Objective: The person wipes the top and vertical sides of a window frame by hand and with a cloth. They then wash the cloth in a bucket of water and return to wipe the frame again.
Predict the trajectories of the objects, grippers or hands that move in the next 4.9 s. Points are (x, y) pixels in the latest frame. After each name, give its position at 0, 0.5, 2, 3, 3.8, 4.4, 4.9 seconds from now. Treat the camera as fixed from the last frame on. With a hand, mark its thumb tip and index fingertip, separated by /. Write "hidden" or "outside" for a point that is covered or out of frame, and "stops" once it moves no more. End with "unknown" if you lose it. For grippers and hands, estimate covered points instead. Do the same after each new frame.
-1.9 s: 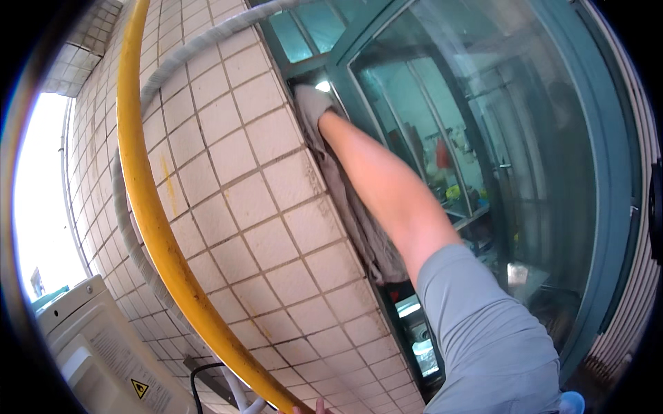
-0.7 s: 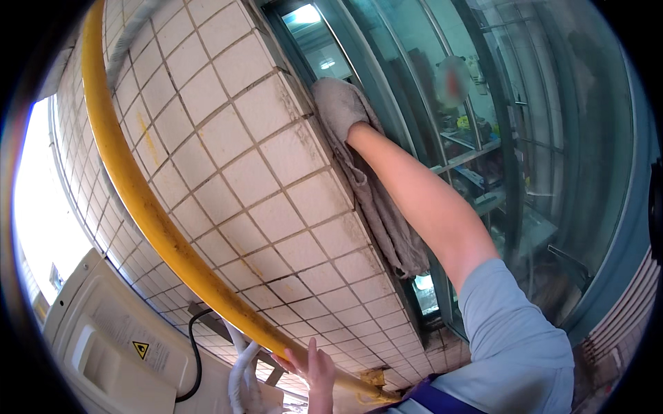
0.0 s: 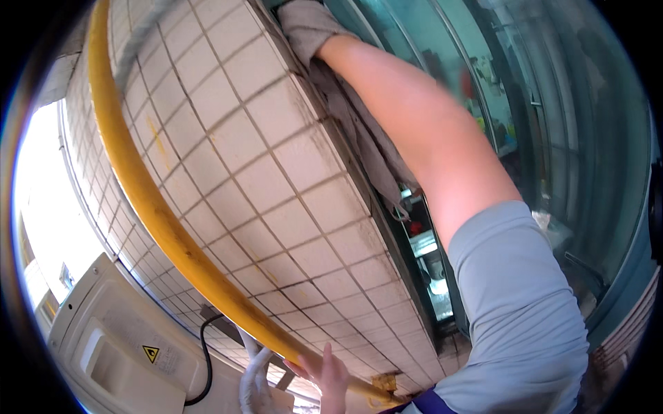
grey cleaning cloth: (337, 93) (393, 201) (413, 270) (391, 220) (390, 204) (344, 106) (359, 129)
right hand: (287, 26)/(284, 21) (370, 156)/(364, 158) (393, 246)/(389, 241) (366, 166)/(363, 165) (356, 133)/(346, 138) (276, 33)/(275, 34) (299, 60)/(297, 60)

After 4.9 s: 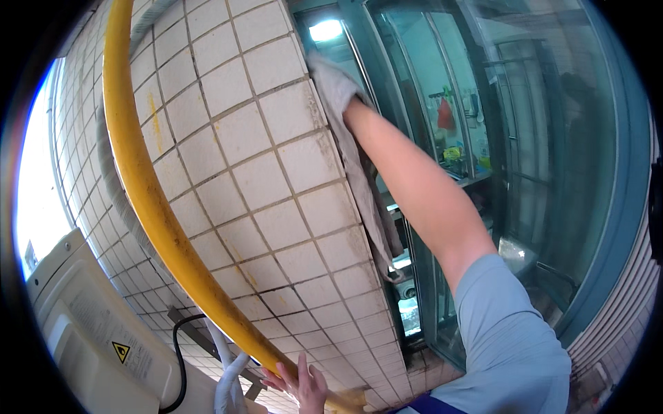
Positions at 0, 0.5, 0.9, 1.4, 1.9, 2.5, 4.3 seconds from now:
grey cleaning cloth: (347, 145) (392, 272) (405, 336) (397, 323) (406, 352) (457, 388) outside
left hand: (305, 370)/(301, 357) (306, 368)/(301, 354) (303, 368)/(296, 354) (298, 368)/(294, 354) (302, 365)/(294, 353) (330, 381)/(322, 366) outside/(451, 408)
right hand: (304, 71)/(301, 70) (374, 236)/(365, 224) (395, 316)/(389, 309) (386, 309)/(383, 308) (395, 339)/(398, 338) (446, 382)/(438, 376) outside

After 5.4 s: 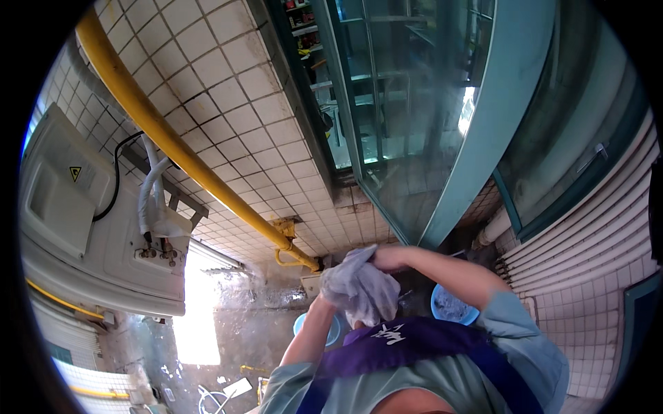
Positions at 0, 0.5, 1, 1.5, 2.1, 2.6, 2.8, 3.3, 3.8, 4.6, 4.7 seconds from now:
grey cleaning cloth: (358, 286) (337, 197) outside outside outside outside outside outside (333, 74) (354, 177) (352, 179)
teal-framed glass window sash: (425, 88) (425, 88) (457, 19) (467, 11) (449, 10) (436, 14) (439, 15) (444, 32) (469, 101) (440, 134) (433, 133)
left hand: (362, 277)/(369, 261) (355, 167)/(357, 157) outside unknown
right hand: (360, 266)/(355, 263) (469, 221)/(495, 196) (472, 188)/(501, 159) (469, 197)/(498, 165) (462, 199)/(485, 167) (462, 198)/(485, 165) (462, 198)/(484, 166) (456, 204)/(475, 173) (469, 202)/(483, 169) (488, 194)/(494, 182) (494, 200)/(495, 175)

